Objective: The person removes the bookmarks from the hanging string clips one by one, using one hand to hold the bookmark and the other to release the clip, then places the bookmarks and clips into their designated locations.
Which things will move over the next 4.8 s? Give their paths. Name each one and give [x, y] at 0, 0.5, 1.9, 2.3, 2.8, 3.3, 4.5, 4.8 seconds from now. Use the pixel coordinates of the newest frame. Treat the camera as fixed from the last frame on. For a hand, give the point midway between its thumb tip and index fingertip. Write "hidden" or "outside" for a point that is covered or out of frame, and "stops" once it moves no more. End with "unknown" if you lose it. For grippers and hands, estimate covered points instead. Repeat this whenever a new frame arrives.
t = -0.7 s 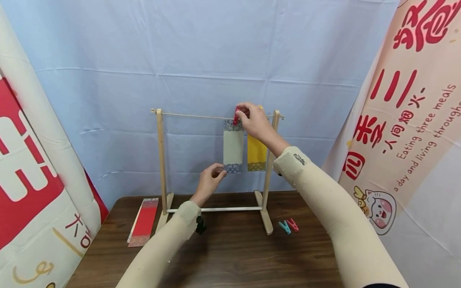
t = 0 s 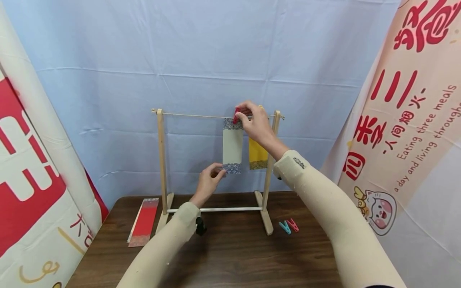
pale green bookmark: [232, 146] [231, 146] [227, 149] [225, 150] [222, 151] [219, 152] [214, 158] [212, 158]
red clothespin: [236, 116] [237, 117] [238, 115] [240, 115] [243, 119] [243, 122] [252, 136] [252, 139]
left hand: [231, 169] [230, 170] [226, 173] [225, 173] [222, 175] [220, 177] [215, 183] [215, 183]
right hand: [241, 111] [242, 112] [245, 111] [247, 112] [249, 117] [249, 122] [255, 135] [256, 137]

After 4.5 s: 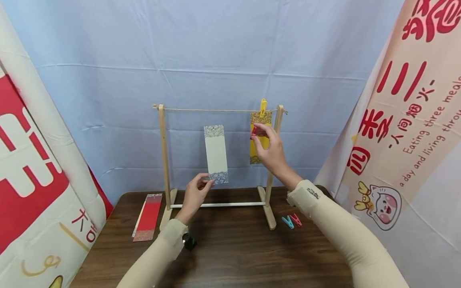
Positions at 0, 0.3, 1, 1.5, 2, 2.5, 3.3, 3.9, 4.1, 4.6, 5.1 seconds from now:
pale green bookmark: [216, 154] [214, 154] [211, 157] [207, 160] [205, 163] [202, 166] [199, 172] [194, 177] [192, 178] [188, 182] [182, 186]
red clothespin: [254, 132] [255, 134] [257, 140] [258, 145] [261, 150] [263, 155] [267, 161] [272, 167] [274, 168] [276, 173] [281, 179]
left hand: [218, 179] [217, 179] [214, 182] [211, 185] [207, 188] [204, 191] [199, 197] [194, 203] [192, 204] [187, 208] [180, 212]
right hand: [258, 130] [258, 133] [259, 139] [262, 144] [265, 149] [266, 154] [270, 162] [274, 167] [277, 168] [280, 173] [283, 180]

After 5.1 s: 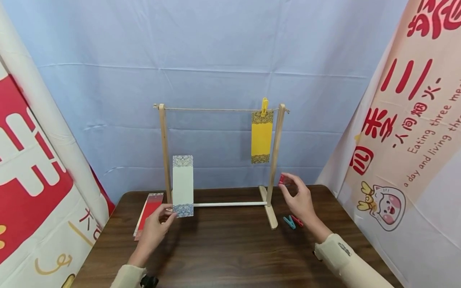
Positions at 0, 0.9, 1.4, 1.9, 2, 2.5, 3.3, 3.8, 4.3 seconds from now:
pale green bookmark: [183, 186] [174, 192] [167, 195] [160, 198] [159, 198] [148, 203] [143, 211] [143, 214] [144, 217]
red clothespin: [282, 179] [289, 189] [291, 198] [293, 202] [293, 203] [294, 209] [296, 216] [297, 222] [297, 227]
left hand: [182, 211] [171, 217] [163, 221] [157, 224] [156, 224] [146, 230] [138, 234] stops
right hand: [285, 180] [292, 189] [295, 197] [296, 203] [296, 203] [297, 209] [300, 215] [301, 222] [301, 227]

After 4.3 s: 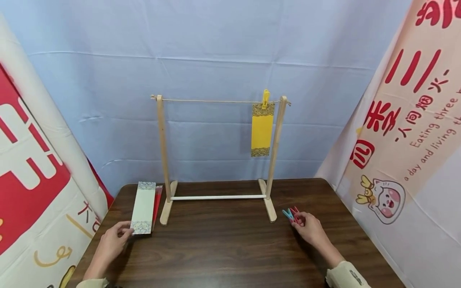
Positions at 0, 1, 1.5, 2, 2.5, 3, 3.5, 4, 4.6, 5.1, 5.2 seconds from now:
pale green bookmark: [143, 207] [144, 214] [143, 215] [143, 216] [143, 218] [141, 222] [137, 224] stops
red clothespin: [295, 219] [295, 223] [296, 224] [295, 225] [295, 224] [295, 226] [297, 230] stops
left hand: [138, 225] [140, 228] [139, 229] [137, 231] [136, 232] [136, 233] [142, 225] [154, 217] [166, 210] [180, 198] [183, 196]
right hand: [299, 219] [300, 224] [300, 224] [299, 224] [299, 223] [300, 215] [297, 197] [291, 186] [288, 177] [288, 169] [287, 167]

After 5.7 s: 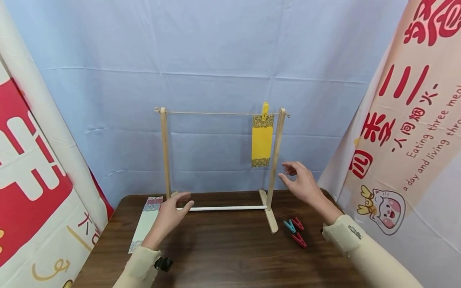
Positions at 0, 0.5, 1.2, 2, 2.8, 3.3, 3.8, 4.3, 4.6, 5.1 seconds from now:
left hand: [198, 198] [208, 195] [220, 185] [226, 178] [232, 173] [234, 171] [239, 169] [245, 169] [249, 167] [254, 164]
right hand: [286, 170] [283, 164] [283, 153] [279, 145] [277, 134] [277, 124] [277, 116] [279, 111] [277, 109] [272, 107]

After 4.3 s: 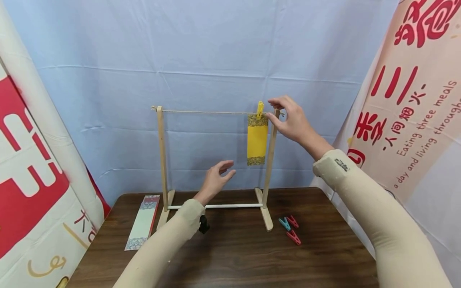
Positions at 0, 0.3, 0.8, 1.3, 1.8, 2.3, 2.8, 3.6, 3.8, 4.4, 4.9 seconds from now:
yellow bookmark: [257, 141] [257, 141] [257, 141] [257, 141] [257, 141] [257, 142] [258, 142] [256, 143] [255, 143] [253, 145] [249, 148]
left hand: [241, 167] [244, 166] [250, 162] [252, 162] [254, 162] [255, 164] [256, 166] [254, 166] [253, 166] [251, 168] [246, 170]
right hand: [273, 110] [272, 108] [267, 106] stops

